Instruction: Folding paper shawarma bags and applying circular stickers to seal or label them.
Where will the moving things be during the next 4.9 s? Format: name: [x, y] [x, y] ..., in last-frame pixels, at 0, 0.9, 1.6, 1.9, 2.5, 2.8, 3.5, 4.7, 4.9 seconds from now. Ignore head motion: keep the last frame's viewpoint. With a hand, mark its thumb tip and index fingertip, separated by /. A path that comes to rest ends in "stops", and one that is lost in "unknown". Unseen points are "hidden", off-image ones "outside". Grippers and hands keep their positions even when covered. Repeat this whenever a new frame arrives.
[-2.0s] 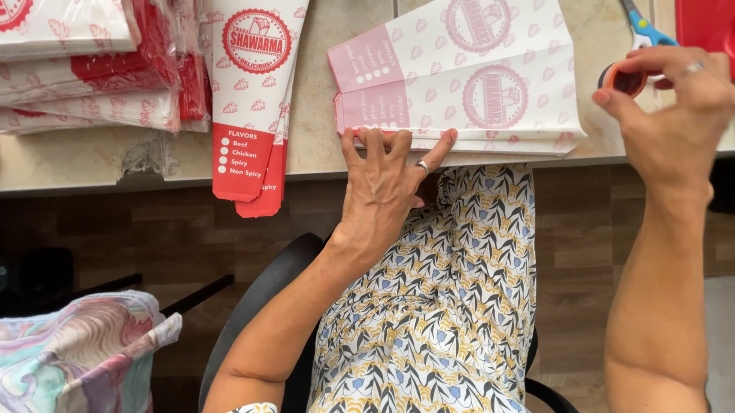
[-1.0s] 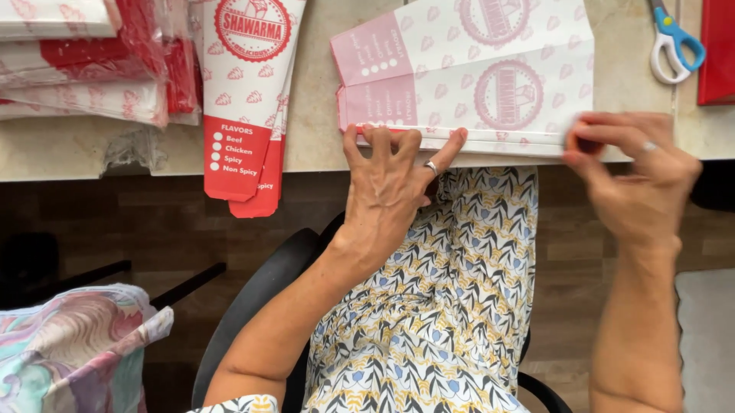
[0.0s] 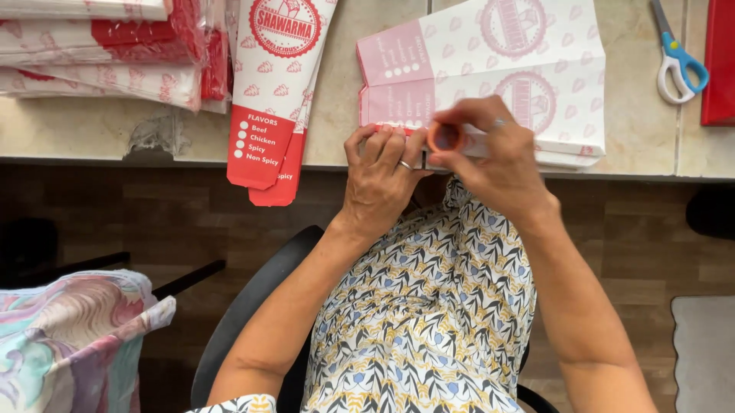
small orange tape roll: [446, 137] [421, 131] [430, 132] [328, 115] [326, 126] stops
red and white shawarma paper bag: [485, 78] [482, 75] [476, 80] [480, 79] [476, 76] [474, 77] [482, 70] [489, 98] [489, 98]
left hand: [441, 160]/[423, 131] [449, 146]/[432, 121] [456, 139]/[451, 118] [344, 109]/[344, 92] [405, 148]/[410, 134] [428, 165]/[425, 149] [452, 157]/[436, 121] [429, 146]/[430, 136] [408, 106]/[409, 117]
right hand: [429, 153]/[445, 116] [471, 148]/[477, 141] [478, 141]/[472, 147] [475, 143]/[475, 147] [465, 135]/[478, 141] [465, 135]/[478, 141] [493, 47]/[495, 43] [466, 128]/[466, 131] [465, 128]/[467, 129]

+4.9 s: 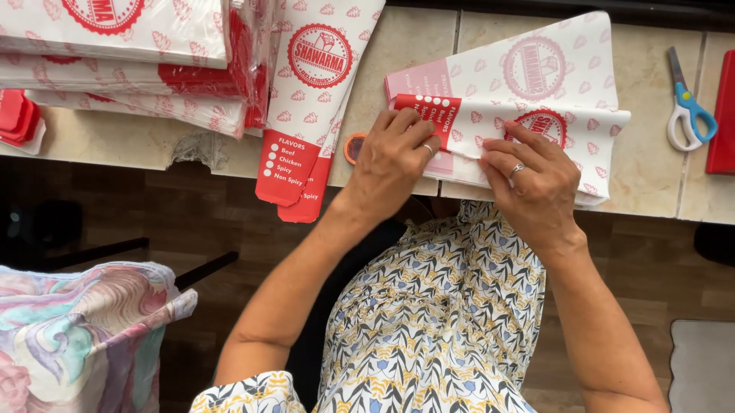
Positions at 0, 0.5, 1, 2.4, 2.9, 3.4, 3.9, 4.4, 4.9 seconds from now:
small orange tape roll: [357, 148] [357, 148] [357, 148] [357, 148] [357, 148] [357, 148] [465, 112] [529, 107] [414, 105]
left hand: [433, 135]/[432, 145] [417, 133]/[421, 151] [421, 133]/[426, 146] [448, 146]/[456, 146] [493, 203]/[491, 152] [455, 132]/[441, 99] [496, 209]/[503, 157] [492, 210]/[502, 157] [492, 207]/[508, 161]
right hand: [483, 156]/[485, 158] [541, 171]/[541, 171] [564, 177]/[566, 179] [586, 176]/[557, 178] [535, 206]/[549, 180] [362, 184]/[352, 162] [455, 128]/[453, 106] [520, 119]/[517, 96] [402, 106]/[394, 97]

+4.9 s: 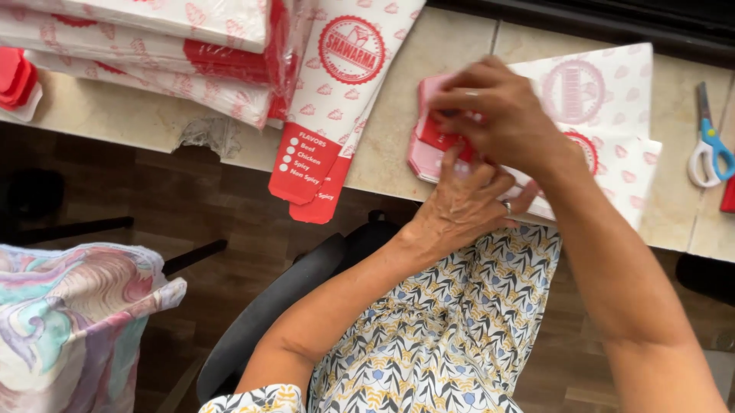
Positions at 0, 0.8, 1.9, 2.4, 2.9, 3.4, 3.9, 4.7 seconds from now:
small orange tape roll: [448, 115] [498, 111] [672, 185] [671, 177] [680, 176] stops
red and white shawarma paper bag: [540, 149] [534, 153] [537, 161] [342, 114] [340, 97] [339, 107] stops
red and white shawarma paper bag: [551, 103] [551, 103] [551, 103] [551, 103] [551, 103] [551, 103] [551, 103] [535, 132]
left hand: [511, 226]/[538, 182] [511, 225]/[540, 178] [516, 165]/[558, 159] [368, 150]/[311, 122] [373, 150]/[306, 119] [428, 180]/[431, 103] [433, 180]/[434, 117] [435, 179]/[433, 117]
right hand: [436, 115]/[430, 105] [488, 126]/[485, 103] [655, 180]/[695, 166] [651, 180]/[694, 163] [664, 187]/[680, 172] [590, 249]/[650, 187] [593, 235]/[636, 197] [590, 230]/[634, 189]

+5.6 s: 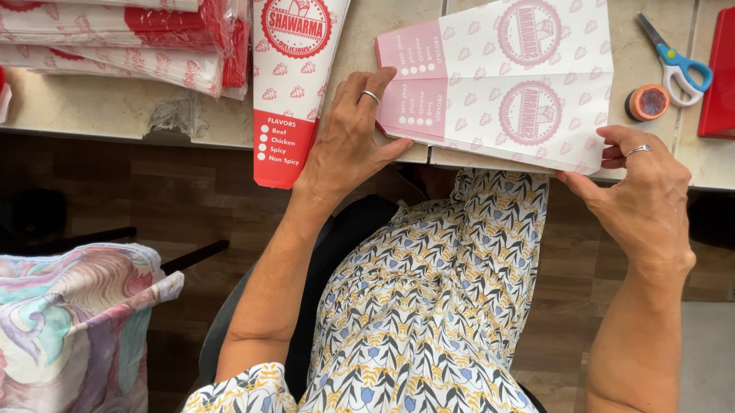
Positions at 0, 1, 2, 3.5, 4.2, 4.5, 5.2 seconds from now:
red and white shawarma paper bag: [498, 78] [500, 78] [490, 80] [490, 81] [490, 80] [487, 81] [480, 82]
left hand: [407, 141]/[392, 72] [413, 140]/[390, 102] stops
right hand: [566, 174]/[605, 130] [486, 146]/[495, 137] [473, 149]/[483, 140] [476, 140]/[483, 141] [468, 145]/[480, 138] [472, 140]/[479, 136] [456, 133]/[462, 137]

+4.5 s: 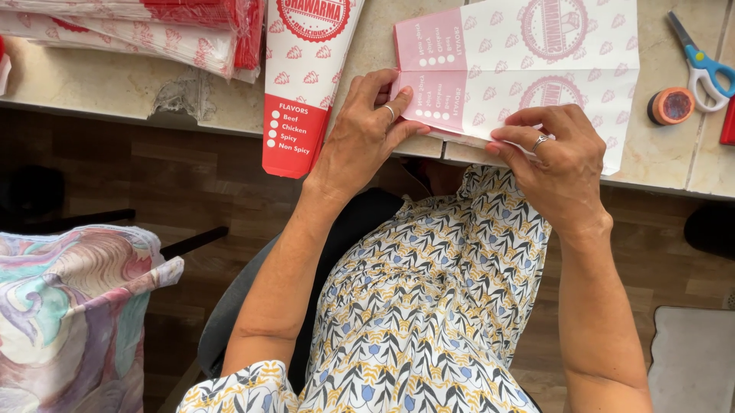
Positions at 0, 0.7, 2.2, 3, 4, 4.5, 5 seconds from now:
left hand: [425, 128]/[407, 92] [427, 124]/[406, 90] [419, 108]/[403, 114] [410, 108]/[387, 85] [453, 186]/[478, 128] [451, 202]/[505, 129] [448, 205]/[511, 131]
right hand: [488, 135]/[495, 132] [472, 127]/[478, 132] [480, 124]/[482, 129] [472, 131]/[482, 124] [513, 135]/[525, 132] [559, 144]/[573, 141] [551, 147]/[561, 135]

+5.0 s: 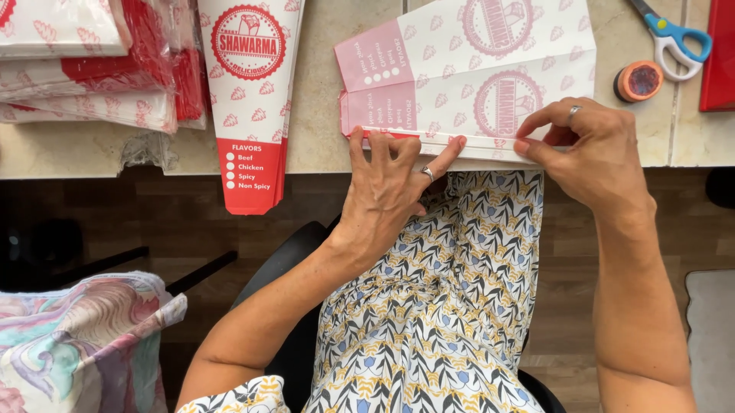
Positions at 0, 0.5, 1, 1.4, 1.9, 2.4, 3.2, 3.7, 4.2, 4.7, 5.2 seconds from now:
small orange tape roll: [639, 81] [639, 81] [640, 83] [560, 150] [578, 151] [437, 141] [403, 138] [312, 130] [313, 120] [305, 119] [305, 119]
left hand: [422, 216]/[465, 139] [421, 210]/[462, 139] [424, 214]/[462, 140] [421, 196]/[457, 138] [387, 180]/[458, 140] [433, 197]/[418, 127] [446, 155]/[432, 129] [340, 125]/[329, 112] [316, 126]/[324, 100] [426, 169]/[430, 157] [454, 170]/[443, 130]
right hand: [514, 145]/[522, 132] [556, 142]/[572, 132] [617, 91]/[642, 89] [540, 158]/[553, 137] [557, 151]/[577, 137] [422, 159]/[448, 114] [454, 154]/[459, 141] [455, 146]/[456, 145] [451, 145]/[457, 146] [455, 135]/[465, 143] [457, 130]/[464, 129]

